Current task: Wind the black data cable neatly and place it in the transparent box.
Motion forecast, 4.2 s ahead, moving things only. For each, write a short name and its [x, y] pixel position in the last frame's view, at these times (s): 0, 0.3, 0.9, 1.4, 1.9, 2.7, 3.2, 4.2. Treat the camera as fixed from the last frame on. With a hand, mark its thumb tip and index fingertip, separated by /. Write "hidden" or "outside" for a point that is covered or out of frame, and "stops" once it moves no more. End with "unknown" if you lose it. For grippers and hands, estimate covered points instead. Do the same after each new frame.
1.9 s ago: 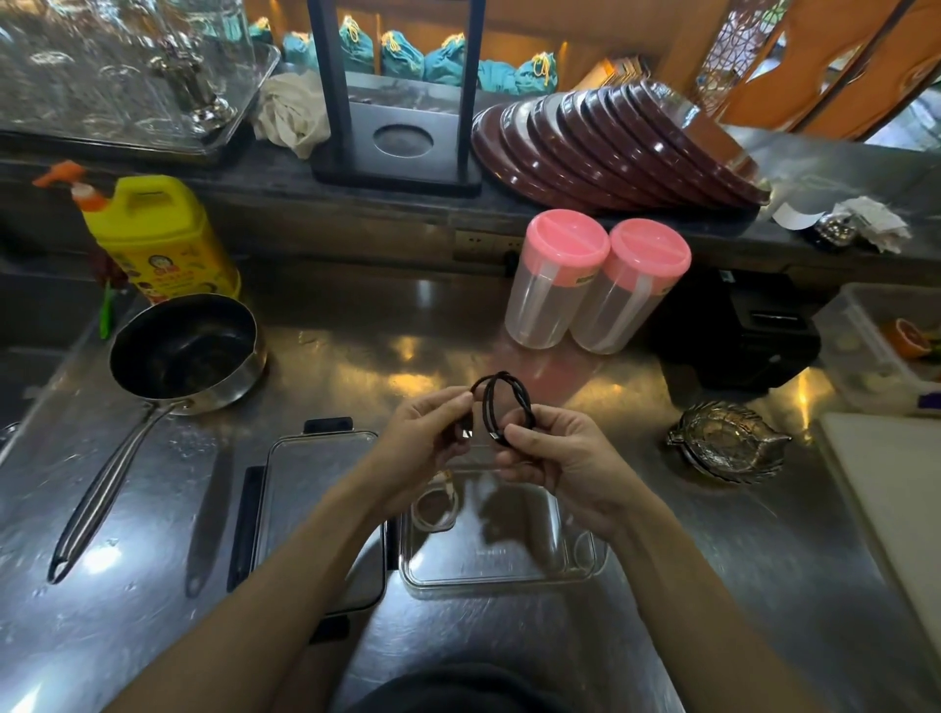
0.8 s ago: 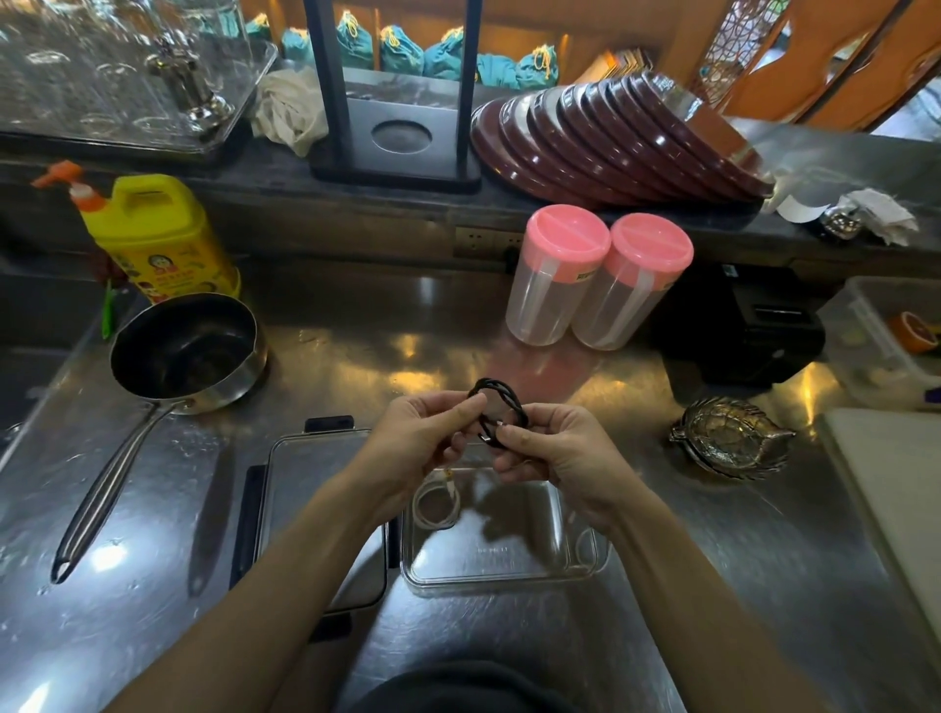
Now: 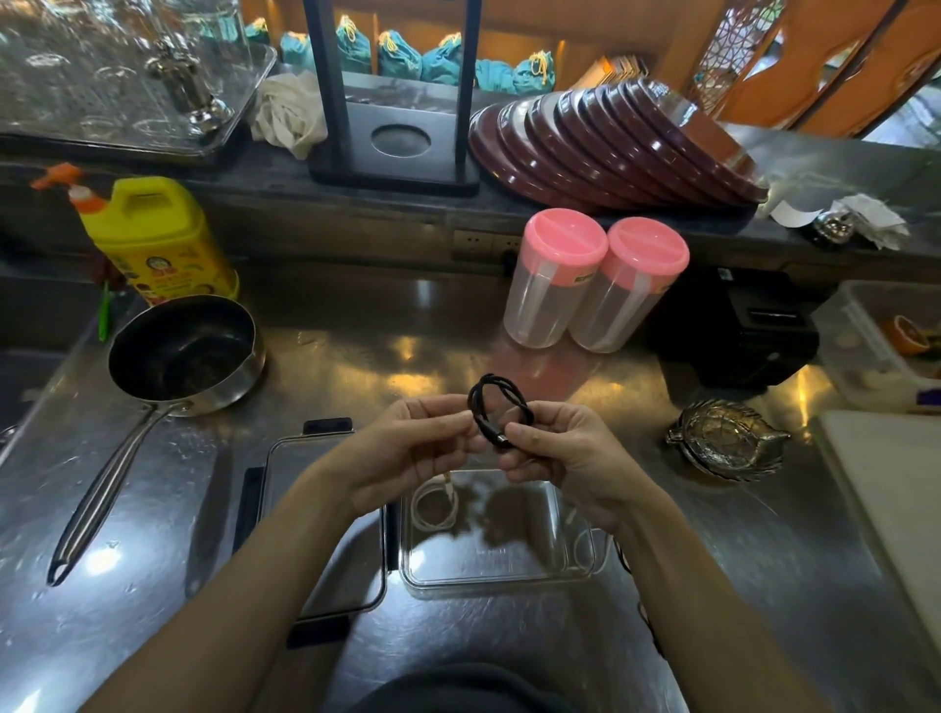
short black data cable: [498, 409] [496, 414] [490, 400] [488, 407] [486, 408] [507, 454] [513, 478] [511, 484]
left hand: [472, 422]/[497, 409] [479, 424]/[492, 414] [488, 402]/[482, 405] [491, 420]/[476, 417] [491, 432]/[485, 421] [503, 441]/[506, 449] [501, 481]/[508, 486] [492, 496]/[496, 489]
right hand: [505, 436]/[494, 427] [505, 441]/[499, 431] [499, 425]/[496, 415] [498, 435]/[499, 413] [506, 426]/[491, 402] [521, 456]/[519, 456] [526, 488]/[519, 492] [536, 512]/[532, 505]

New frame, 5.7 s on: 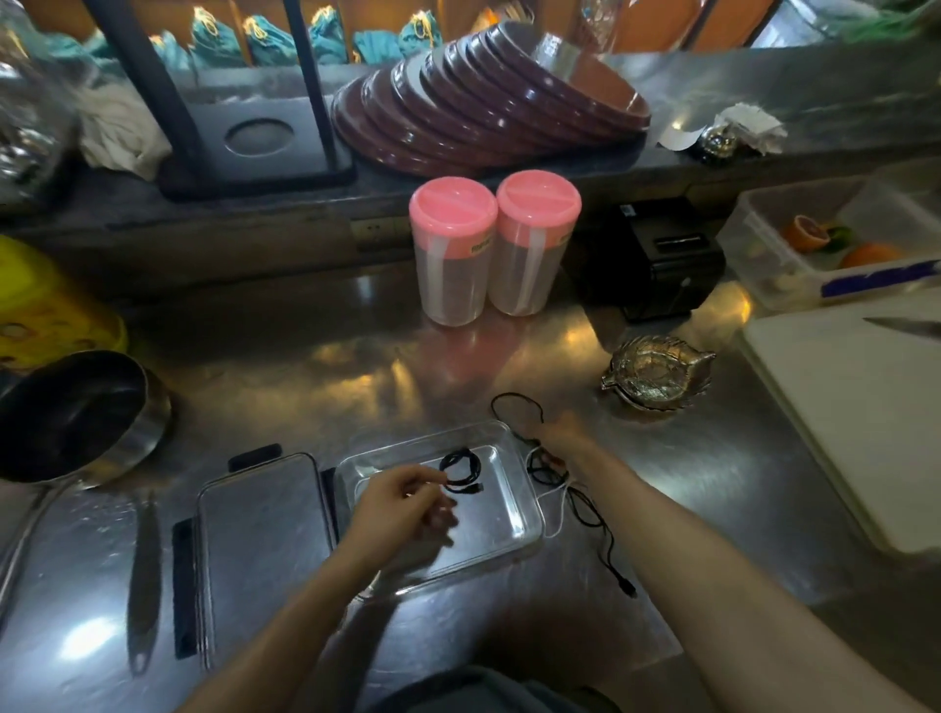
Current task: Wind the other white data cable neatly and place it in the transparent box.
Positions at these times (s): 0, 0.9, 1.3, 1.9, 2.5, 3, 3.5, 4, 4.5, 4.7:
white data cable: [548, 488] [548, 488] [548, 488] [548, 488] [548, 488] [554, 516] [558, 511] [611, 545] [580, 507] [545, 505]
long black data cable: [566, 482] [615, 348] hidden hidden [609, 448] [598, 400] [596, 424] [598, 463] [594, 525] [594, 525]
left hand: [430, 491]/[442, 489] [545, 402]/[586, 449] unknown
right hand: [518, 430]/[537, 443] [915, 202]/[806, 288] unknown

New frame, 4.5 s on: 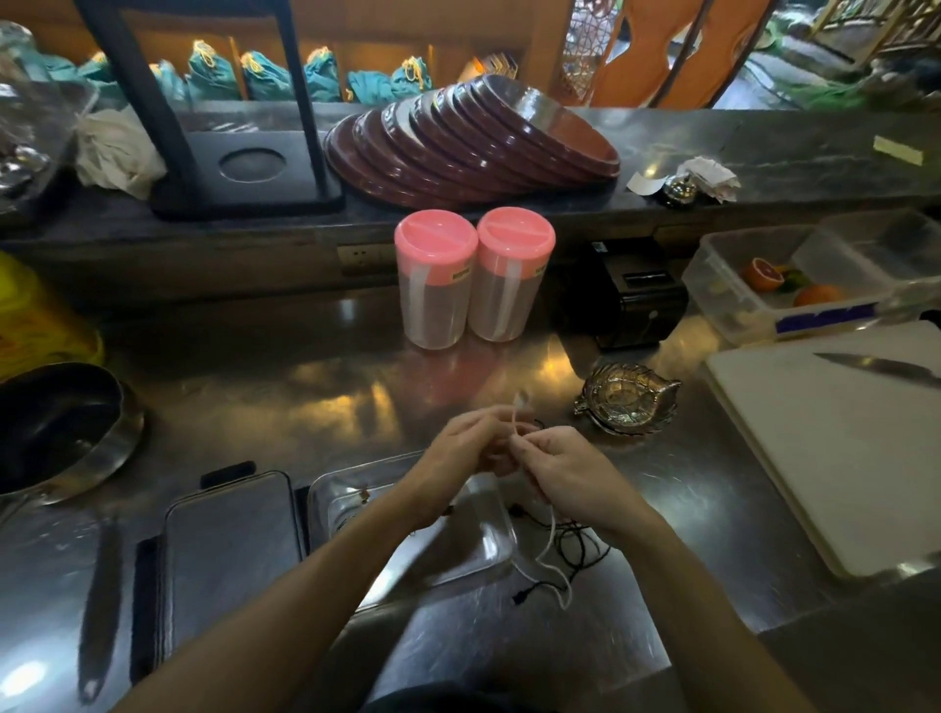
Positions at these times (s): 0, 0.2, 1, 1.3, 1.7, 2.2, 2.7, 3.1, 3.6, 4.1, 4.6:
white data cable: [547, 522] [514, 518] [433, 477] [337, 416] [405, 485] [410, 438] [380, 427] [369, 468] [359, 440] [374, 459] [378, 461]
left hand: [509, 427]/[536, 422] [475, 404]/[491, 415] [339, 354]/[382, 379] [275, 327]/[306, 333] [356, 393]/[399, 427] [375, 401]/[416, 402] [385, 414]/[406, 411] [362, 389]/[384, 443] [334, 401]/[376, 423] [349, 379]/[390, 390] [378, 404]/[422, 409]
right hand: [509, 433]/[512, 480] [457, 438]/[454, 485] [345, 428]/[342, 474] [354, 441]/[379, 473] [353, 383]/[380, 409] [375, 379]/[381, 398] [366, 421]/[358, 442] [363, 480]/[363, 474] [342, 424]/[349, 447] [376, 480]/[415, 528] [388, 386]/[407, 410]

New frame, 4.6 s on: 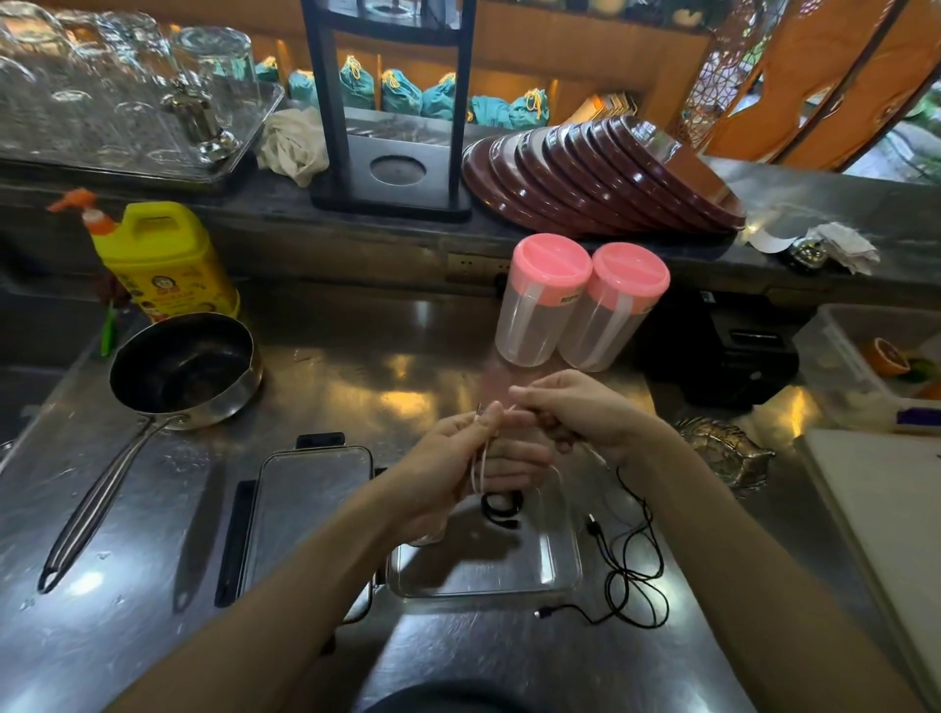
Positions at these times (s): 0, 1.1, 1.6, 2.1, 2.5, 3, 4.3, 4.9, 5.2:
white data cable: [481, 459] [492, 437] [486, 447] [482, 433] [476, 426] [503, 435] [502, 463] [517, 464] [501, 471]
left hand: [504, 405]/[539, 419] [493, 388]/[482, 425] [478, 404]/[487, 436] [457, 385]/[469, 418] [448, 382]/[459, 408] [485, 379]/[487, 418] [502, 423]/[489, 459] [529, 444]/[507, 474] [508, 425]/[494, 455]
right hand: [504, 391]/[516, 417] [493, 475]/[484, 468] [495, 475]/[494, 479] [478, 477]/[471, 502] [494, 490]/[477, 483] [535, 445]/[512, 439] [509, 434]/[505, 442] [531, 441]/[519, 439] [515, 459]/[491, 458]

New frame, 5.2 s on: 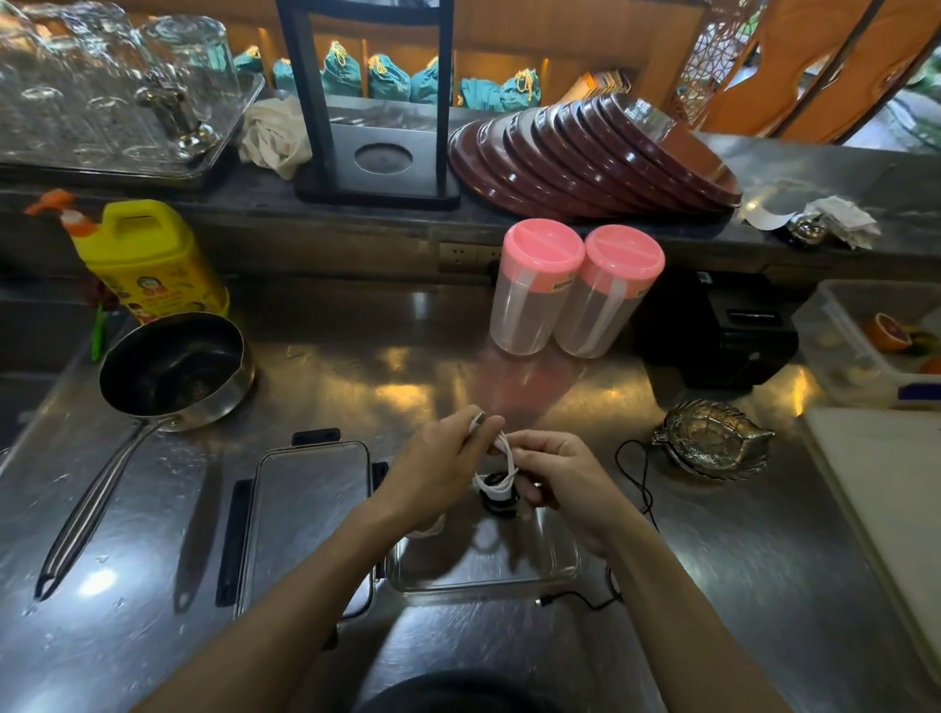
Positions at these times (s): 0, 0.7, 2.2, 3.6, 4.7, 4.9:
white data cable: [494, 463] [496, 460] [462, 483] [465, 503] [453, 542] [449, 548]
left hand: [500, 417]/[486, 448] [491, 420]/[502, 465] [466, 444]/[468, 476] [467, 506]/[476, 506] [445, 529]/[450, 521] [439, 557]/[447, 534]
right hand: [508, 451]/[484, 451] [504, 461]/[499, 445] [479, 471]/[481, 469] [484, 485]/[480, 484] [463, 539]/[466, 531] [462, 549]/[463, 544]

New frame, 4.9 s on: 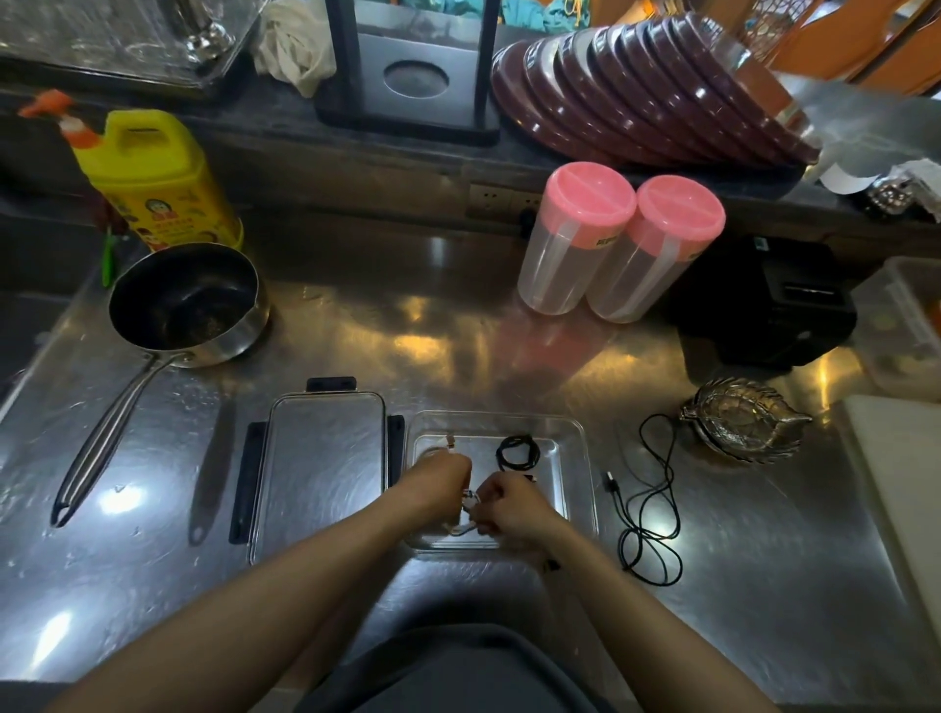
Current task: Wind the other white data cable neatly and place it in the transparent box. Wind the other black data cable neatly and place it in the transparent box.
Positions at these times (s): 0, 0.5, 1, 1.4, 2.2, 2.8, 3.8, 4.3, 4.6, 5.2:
long black data cable: [647, 512] [647, 512] [647, 512] [638, 525] [668, 547] [670, 465] [647, 551] [639, 531] [647, 530] [584, 524]
left hand: [452, 515]/[461, 493] [440, 513]/[449, 497] [433, 507]/[443, 495] [472, 478]/[464, 485] [690, 437]/[694, 465] [589, 244]/[637, 258] [580, 345]/[608, 347] [578, 336]/[624, 366] [617, 375]/[657, 434] [539, 325]/[583, 351]
right hand: [476, 510]/[477, 505] [454, 520]/[474, 529] [480, 513]/[490, 511] [637, 480]/[642, 487] [681, 464]/[670, 466] [629, 497]/[661, 529] [572, 438]/[556, 474] [559, 451]/[546, 485] [569, 443]/[563, 456] [546, 446]/[558, 496]

